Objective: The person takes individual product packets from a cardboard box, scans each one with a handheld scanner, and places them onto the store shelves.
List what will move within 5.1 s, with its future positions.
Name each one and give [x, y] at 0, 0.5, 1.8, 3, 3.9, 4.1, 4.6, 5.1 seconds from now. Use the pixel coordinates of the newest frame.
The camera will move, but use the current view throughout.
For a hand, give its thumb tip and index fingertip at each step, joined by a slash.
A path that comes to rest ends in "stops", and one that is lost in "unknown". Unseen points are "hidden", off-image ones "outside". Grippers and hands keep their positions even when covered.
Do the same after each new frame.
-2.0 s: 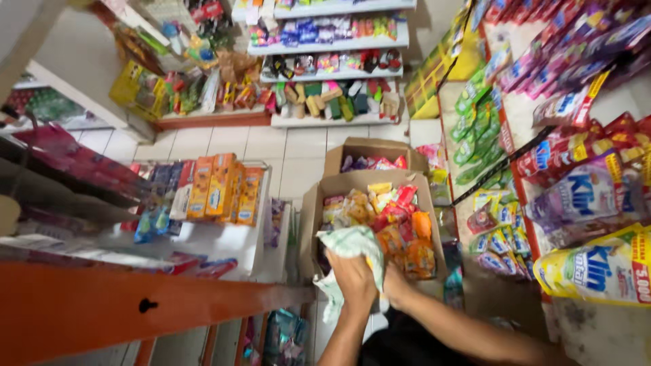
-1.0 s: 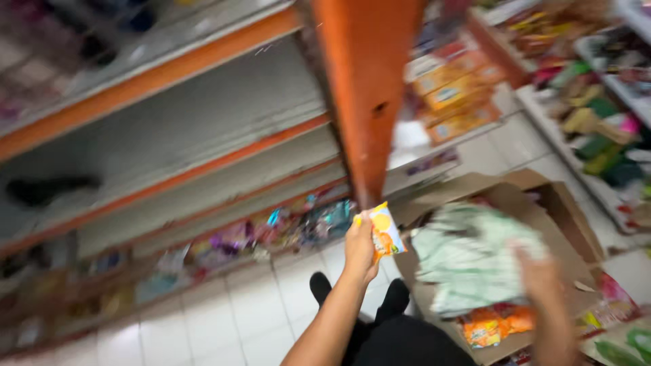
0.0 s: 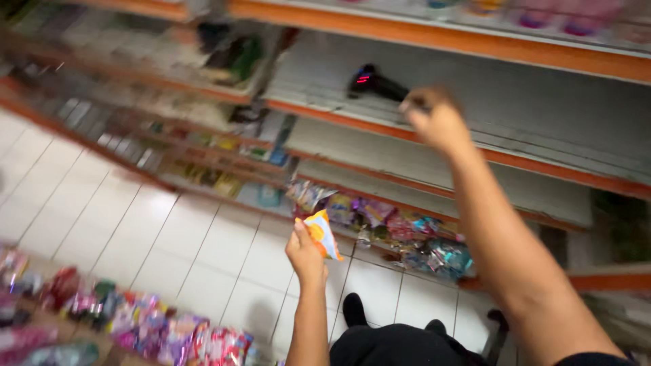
black handheld barcode scanner: [380, 85] [358, 80] [371, 214] [344, 235] [368, 66] [368, 69] [398, 46] [398, 46]
orange soap packet: [321, 235] [271, 238] [377, 260] [273, 197] [266, 229] [269, 223] [373, 211] [585, 189]
left hand: [297, 225]/[312, 222] [250, 236]/[257, 226] [374, 256]/[381, 258] [262, 200]/[267, 184] [256, 228]/[262, 217] [253, 223]/[265, 212] [352, 192]/[383, 212] [562, 184]/[560, 178]
right hand: [403, 111]/[408, 105] [358, 92]/[377, 88] [377, 238]/[375, 217] [337, 258]/[341, 249] [380, 85]/[381, 66] [378, 86]/[381, 64] [383, 219]/[377, 184] [594, 209]/[605, 185]

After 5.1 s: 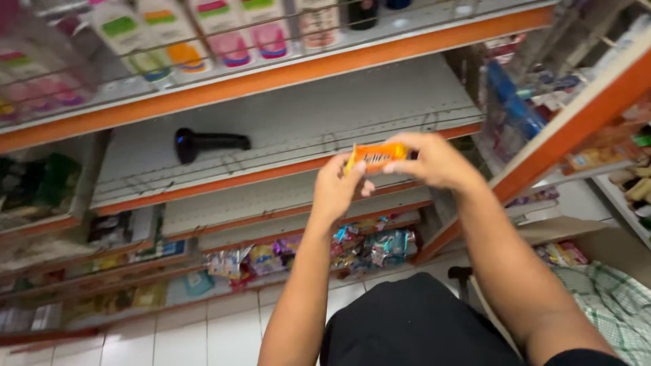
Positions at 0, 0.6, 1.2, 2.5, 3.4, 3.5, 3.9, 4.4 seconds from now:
white and green checked cloth: [605, 305] [605, 305] [605, 305] [605, 305] [606, 363] [630, 365] outside outside
orange soap packet: [378, 156] [416, 29] [407, 33] hidden hidden hidden hidden hidden
left hand: [361, 161]/[364, 156] [410, 90]/[395, 79] [417, 83]/[405, 75] [474, 257]/[476, 249] outside/[511, 365] outside [567, 364]/[558, 361] outside
right hand: [389, 166]/[388, 146] [424, 32]/[428, 14] [408, 41]/[409, 24] [472, 280]/[470, 277] outside outside outside outside

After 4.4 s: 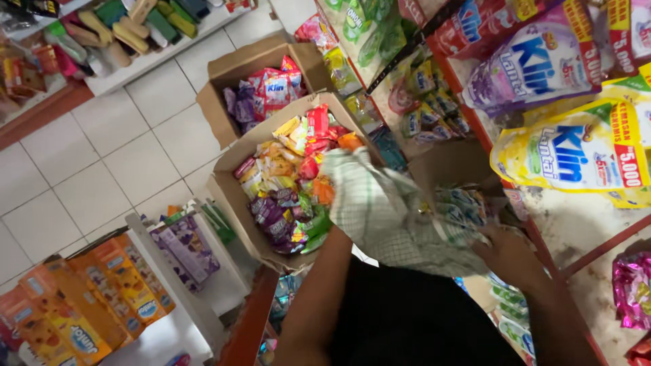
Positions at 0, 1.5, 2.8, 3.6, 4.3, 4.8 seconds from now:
white and green checked cloth: [392, 213] [308, 304] outside outside outside outside
left hand: [369, 178]/[372, 177] [308, 284]/[313, 272] outside outside outside outside
right hand: [471, 245]/[478, 234] [326, 208]/[315, 200] outside outside outside outside

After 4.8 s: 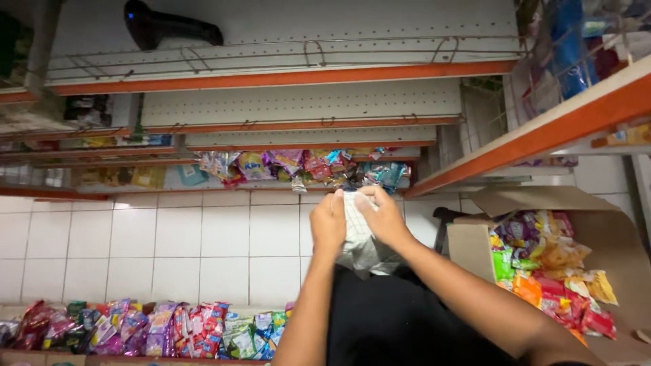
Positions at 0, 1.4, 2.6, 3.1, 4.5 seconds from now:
white and green checked cloth: [360, 234] [277, 213] [273, 202] [266, 225] [331, 232]
left hand: [340, 196]/[343, 203] [231, 192]/[254, 182] [264, 202]/[276, 192] [266, 200]/[282, 184] [320, 209]/[327, 193]
right hand: [355, 204]/[360, 199] [301, 214]/[317, 189] [250, 228]/[253, 217] [283, 218]/[289, 200] [331, 189]/[329, 188]

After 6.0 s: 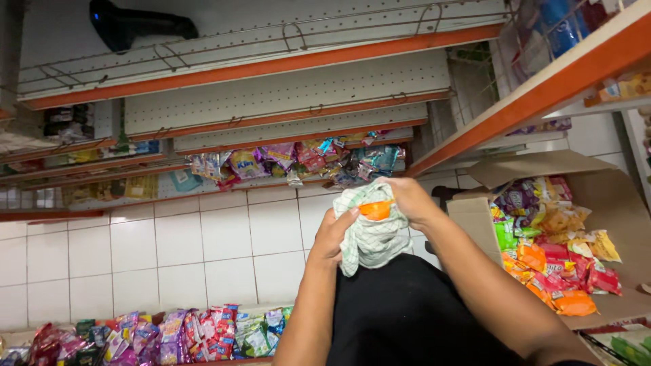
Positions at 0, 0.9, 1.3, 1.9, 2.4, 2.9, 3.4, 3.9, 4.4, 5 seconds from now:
white and green checked cloth: [372, 232] [321, 246] [303, 242] [240, 216] [193, 206] [132, 211] [110, 203] [116, 202] [146, 205] [169, 216]
black handheld barcode scanner: [137, 24] [137, 24] [137, 24] [137, 24] [137, 24] [93, 14] [121, 158] [111, 48] [156, 0] [163, 1]
orange soap packet: [374, 210] [354, 185] [294, 192] [225, 175] [164, 164] [92, 172] [91, 160] [84, 164] [69, 181] [120, 165]
left hand: [356, 210]/[367, 197] [324, 219]/[333, 215] [291, 221]/[300, 218] [222, 194]/[244, 185] [159, 177]/[179, 168] [88, 188]/[106, 170] [88, 177]/[98, 163] [78, 177]/[93, 165] [84, 186]/[96, 180] [138, 169]/[148, 171]
right hand: [380, 189]/[369, 187] [371, 155]/[373, 175] [305, 159]/[313, 177] [245, 143]/[240, 159] [147, 89]/[159, 81] [112, 35]/[108, 3] [124, 187]/[108, 158] [115, 88]/[125, 54] [164, 21]/outside [143, 167]/[141, 152]

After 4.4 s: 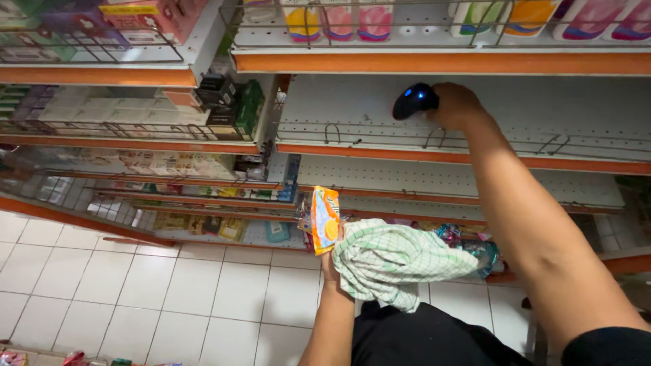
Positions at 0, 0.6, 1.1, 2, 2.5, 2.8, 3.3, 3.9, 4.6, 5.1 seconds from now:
white and green checked cloth: [392, 260] [421, 278] [544, 281] [626, 269] [624, 273] [617, 285] outside outside outside outside
orange soap packet: [325, 219] [391, 219] outside hidden hidden hidden hidden hidden hidden hidden
left hand: [337, 227]/[349, 224] [402, 226]/[407, 230] [546, 220]/[548, 246] [593, 213]/[603, 232] [603, 224]/[607, 232] [619, 262]/[612, 248] outside outside outside/[620, 365] outside
right hand: [428, 116]/[432, 99] [422, 228]/[413, 213] outside outside outside outside outside outside outside outside

